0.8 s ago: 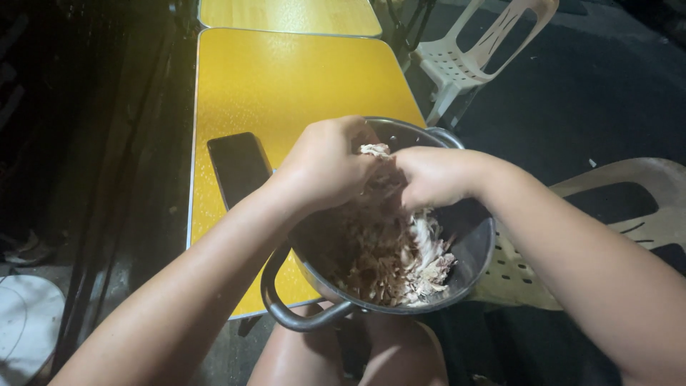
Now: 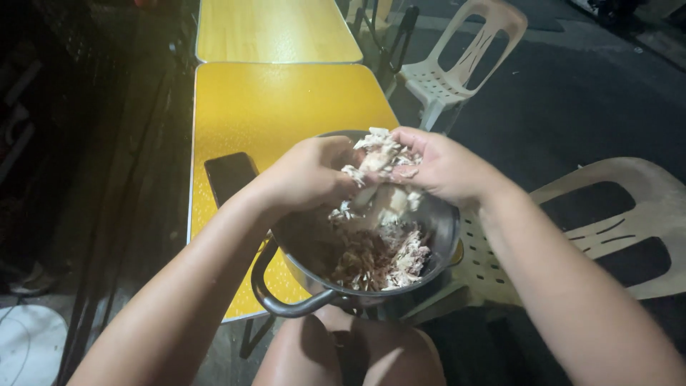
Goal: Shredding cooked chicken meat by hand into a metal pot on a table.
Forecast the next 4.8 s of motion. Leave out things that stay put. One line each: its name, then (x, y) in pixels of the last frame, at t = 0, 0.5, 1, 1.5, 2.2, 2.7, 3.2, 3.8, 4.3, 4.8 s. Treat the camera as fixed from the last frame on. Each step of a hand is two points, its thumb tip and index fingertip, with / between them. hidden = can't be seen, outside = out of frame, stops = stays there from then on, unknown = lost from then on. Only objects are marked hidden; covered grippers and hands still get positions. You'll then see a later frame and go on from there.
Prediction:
handful of cooked chicken meat: (381, 155) (375, 160) (380, 157) (377, 156) (370, 161) (369, 174) (373, 172) (369, 180) (368, 167) (372, 164)
left hand: (360, 192)/(361, 171) (349, 180)/(358, 164) (358, 170)/(362, 149) (353, 164)/(352, 137) (362, 182)/(361, 153) (359, 187)/(361, 164) (354, 182)/(359, 155) (343, 183)/(352, 161) (351, 186)/(359, 161) (356, 181)/(357, 163)
right hand: (381, 186)/(372, 159) (368, 178)/(369, 160) (378, 165)/(380, 140) (382, 164)/(382, 145) (373, 172)/(368, 156) (374, 187)/(365, 175) (374, 176)/(362, 174) (373, 197)/(359, 170) (369, 172)/(362, 157) (368, 162)/(367, 151)

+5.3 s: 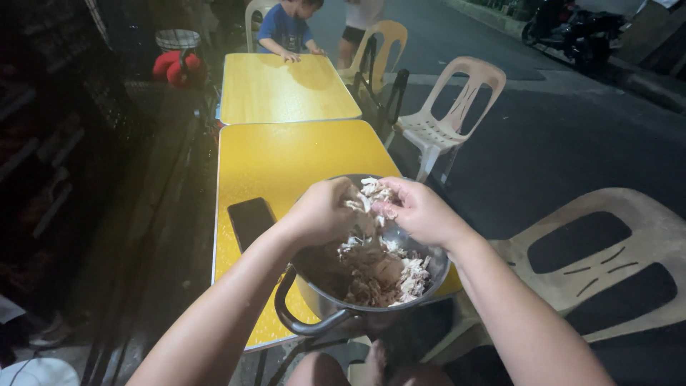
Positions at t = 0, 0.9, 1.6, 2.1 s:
left hand: (353, 215)/(356, 205) (355, 209)/(355, 189) (356, 215)/(358, 195) (358, 227)/(365, 200)
right hand: (373, 207)/(365, 186) (367, 204)/(359, 206) (374, 212)/(371, 203) (378, 222)/(370, 194)

